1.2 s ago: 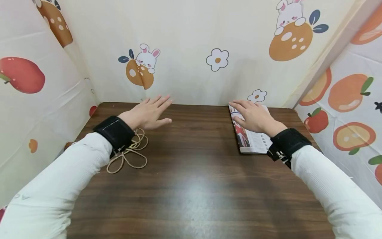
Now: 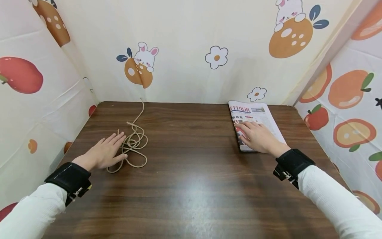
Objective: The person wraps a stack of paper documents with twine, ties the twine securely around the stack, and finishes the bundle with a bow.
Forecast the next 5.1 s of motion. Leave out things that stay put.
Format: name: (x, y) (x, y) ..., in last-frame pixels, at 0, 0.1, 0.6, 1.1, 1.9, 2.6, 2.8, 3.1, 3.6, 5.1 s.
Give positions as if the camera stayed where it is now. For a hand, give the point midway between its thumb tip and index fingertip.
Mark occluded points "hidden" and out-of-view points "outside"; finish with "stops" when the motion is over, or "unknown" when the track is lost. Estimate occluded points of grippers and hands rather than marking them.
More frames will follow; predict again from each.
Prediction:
beige twine: (133, 142) (133, 142) (137, 142) (155, 145) (188, 154) (196, 162) (197, 162) (195, 162) (197, 162) (212, 158)
left hand: (125, 147) (125, 151) (130, 156) (148, 159) (178, 168) (192, 170) (192, 166) (188, 164) (176, 158) (147, 159)
right hand: (238, 131) (237, 132) (234, 139) (225, 147) (205, 156) (198, 160) (199, 158) (200, 159) (209, 156) (235, 156)

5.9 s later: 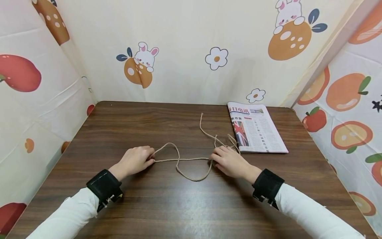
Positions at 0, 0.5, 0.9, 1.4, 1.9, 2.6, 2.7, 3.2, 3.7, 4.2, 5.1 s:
beige twine: (206, 159) (206, 159) (206, 158) (206, 151) (200, 147) (197, 151) stops
left hand: (151, 161) (146, 159) (138, 156) (130, 156) (124, 151) (117, 151) (118, 152) (140, 150) (163, 160) (161, 161) (159, 163)
right hand: (213, 163) (219, 161) (231, 156) (252, 149) (267, 145) (276, 148) (273, 150) (254, 155) (231, 168) (226, 166) (223, 162)

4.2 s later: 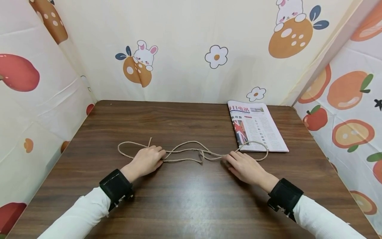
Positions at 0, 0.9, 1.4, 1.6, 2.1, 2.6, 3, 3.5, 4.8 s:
left hand: (160, 161) (159, 162) (152, 161) (145, 161) (136, 163) (136, 163) (150, 150) (153, 151) (98, 144)
right hand: (226, 165) (223, 162) (232, 170) (239, 172) (262, 171) (276, 165) (250, 162) (240, 173) (279, 170)

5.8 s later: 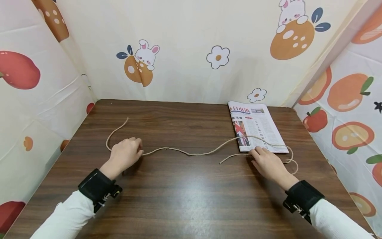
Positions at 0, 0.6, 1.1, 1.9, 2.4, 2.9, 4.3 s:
beige twine: (192, 155) (193, 154) (193, 155) (195, 155) (196, 155) (196, 155) (203, 157)
left hand: (139, 151) (146, 155) (146, 154) (147, 154) (147, 155) (149, 153) (148, 157)
right hand: (253, 159) (248, 161) (263, 151) (305, 148) (311, 150) (284, 148) (292, 162)

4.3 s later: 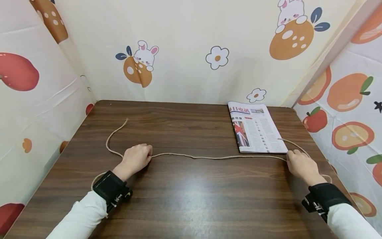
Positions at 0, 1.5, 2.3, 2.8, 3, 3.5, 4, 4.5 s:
beige twine: (203, 157) (208, 157) (236, 158) stops
left hand: (148, 158) (138, 154) (189, 140) (215, 135) (220, 134) (228, 136) (235, 135) (237, 132)
right hand: (292, 162) (293, 159) (284, 139) (284, 133) (283, 133) (281, 138) (284, 140) (283, 141)

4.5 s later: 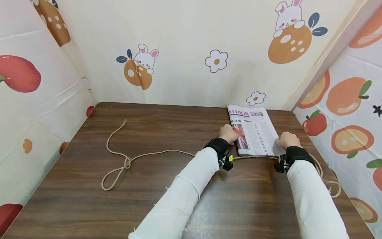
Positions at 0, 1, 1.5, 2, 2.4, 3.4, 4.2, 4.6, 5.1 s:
stack of folded newspapers: (255, 130) (254, 130) (254, 129) (249, 128) (237, 132) (201, 153) (199, 157) stops
left hand: (236, 135) (237, 134) (237, 132) (229, 129) (216, 133) (178, 158) (173, 165) (158, 161) (126, 143)
right hand: (282, 144) (280, 144) (279, 136) unknown

